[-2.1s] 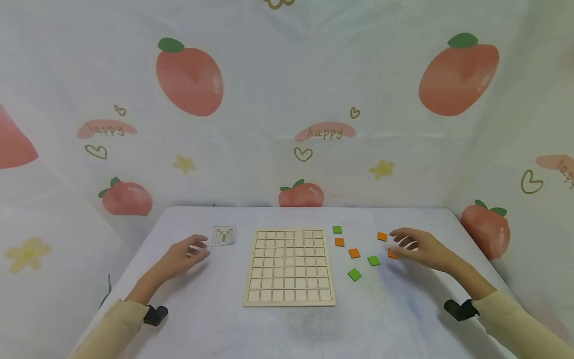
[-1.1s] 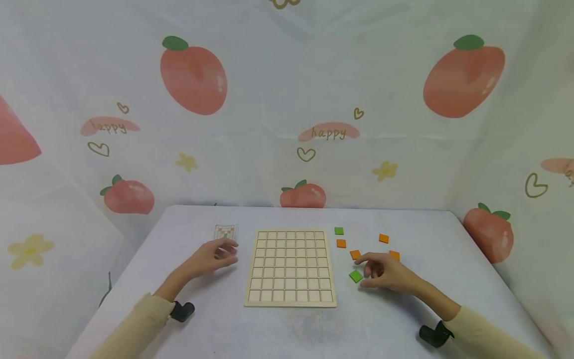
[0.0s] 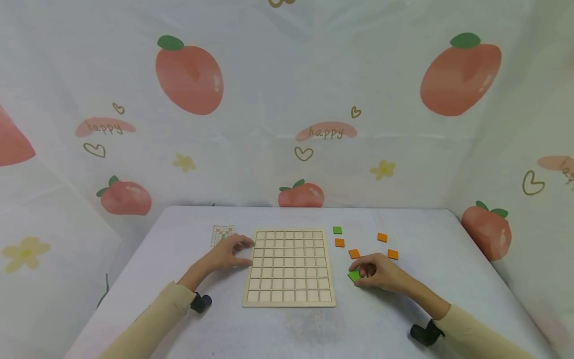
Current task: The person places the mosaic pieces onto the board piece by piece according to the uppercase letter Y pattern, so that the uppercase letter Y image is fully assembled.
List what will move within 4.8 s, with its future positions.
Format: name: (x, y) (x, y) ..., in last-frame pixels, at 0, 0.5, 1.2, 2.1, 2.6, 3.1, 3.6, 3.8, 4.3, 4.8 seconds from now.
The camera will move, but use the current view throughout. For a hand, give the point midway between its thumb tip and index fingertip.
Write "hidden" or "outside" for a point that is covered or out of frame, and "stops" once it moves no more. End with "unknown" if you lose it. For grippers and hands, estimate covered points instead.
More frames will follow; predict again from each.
green square mosaic tile: (354, 275) (354, 278) (350, 268) (330, 264) (310, 271) (298, 280) (293, 282) stops
right hand: (351, 280) (353, 282) (349, 273) (328, 270) (307, 276) (293, 285) (286, 288) stops

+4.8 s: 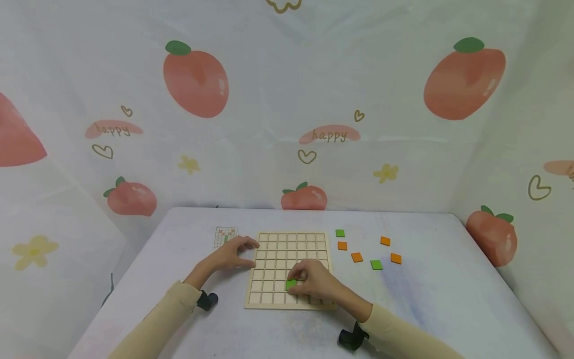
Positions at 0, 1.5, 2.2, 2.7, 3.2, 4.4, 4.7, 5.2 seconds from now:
green square mosaic tile: (377, 264) (377, 264) (377, 264) (377, 264) (377, 265) (373, 264) (365, 261) (351, 261)
right hand: (285, 289) (335, 277) (364, 275) (374, 268) (376, 267) (369, 269) (362, 266) (348, 265)

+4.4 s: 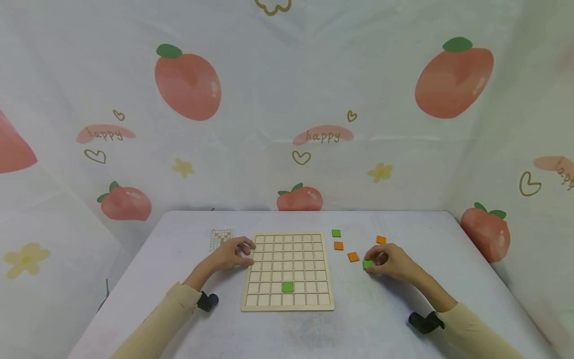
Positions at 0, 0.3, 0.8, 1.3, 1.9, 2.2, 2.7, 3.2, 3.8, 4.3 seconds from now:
green square mosaic tile: (369, 263) (360, 260) (347, 261) (335, 263) (313, 265) (301, 268) (291, 272) (288, 274) stops
right hand: (365, 268) (358, 265) (344, 265) (332, 267) (308, 270) (297, 273) (285, 277) stops

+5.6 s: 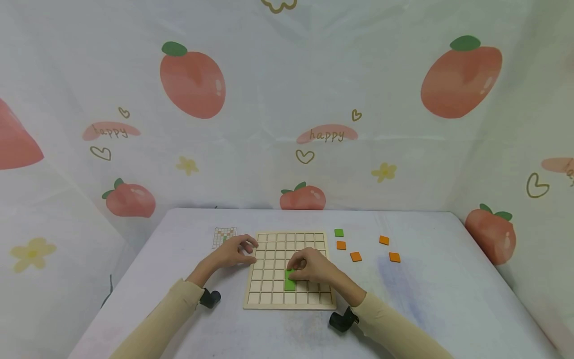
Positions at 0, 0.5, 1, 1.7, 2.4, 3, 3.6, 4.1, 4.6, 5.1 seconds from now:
green square mosaic tile: (339, 232) (339, 232) (339, 232) (339, 232) (340, 233) (342, 231) (340, 235) (335, 245) (330, 257) (318, 265)
right hand: (285, 278) (296, 267) (329, 247) (339, 233) (336, 235) (339, 234) (337, 239) (331, 249) (326, 262) (314, 270)

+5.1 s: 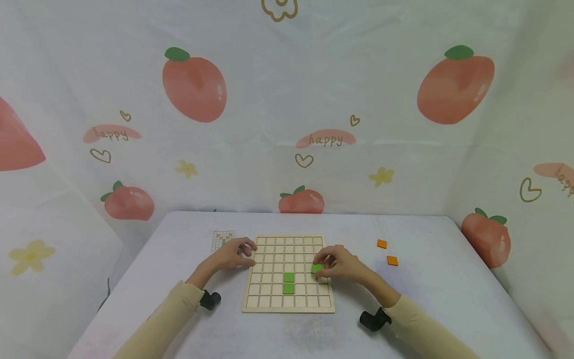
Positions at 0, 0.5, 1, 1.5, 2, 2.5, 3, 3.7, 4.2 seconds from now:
green square mosaic tile: (317, 267) (304, 266) (295, 263) (290, 263) stops
right hand: (313, 272) (298, 271) (289, 266) (284, 268) (283, 268) (282, 270) (282, 269) (285, 267) (314, 259)

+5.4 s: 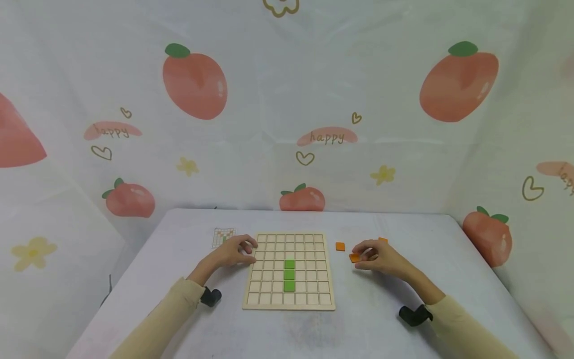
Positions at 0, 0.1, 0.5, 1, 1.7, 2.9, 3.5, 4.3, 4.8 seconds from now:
orange square mosaic tile: (354, 257) (354, 257) (354, 258) (354, 259) (335, 254) (301, 249) (287, 244) (277, 241) (274, 243)
right hand: (353, 263) (353, 262) (351, 261) (351, 263) (335, 258) (297, 254) (282, 248) (272, 245) (267, 246)

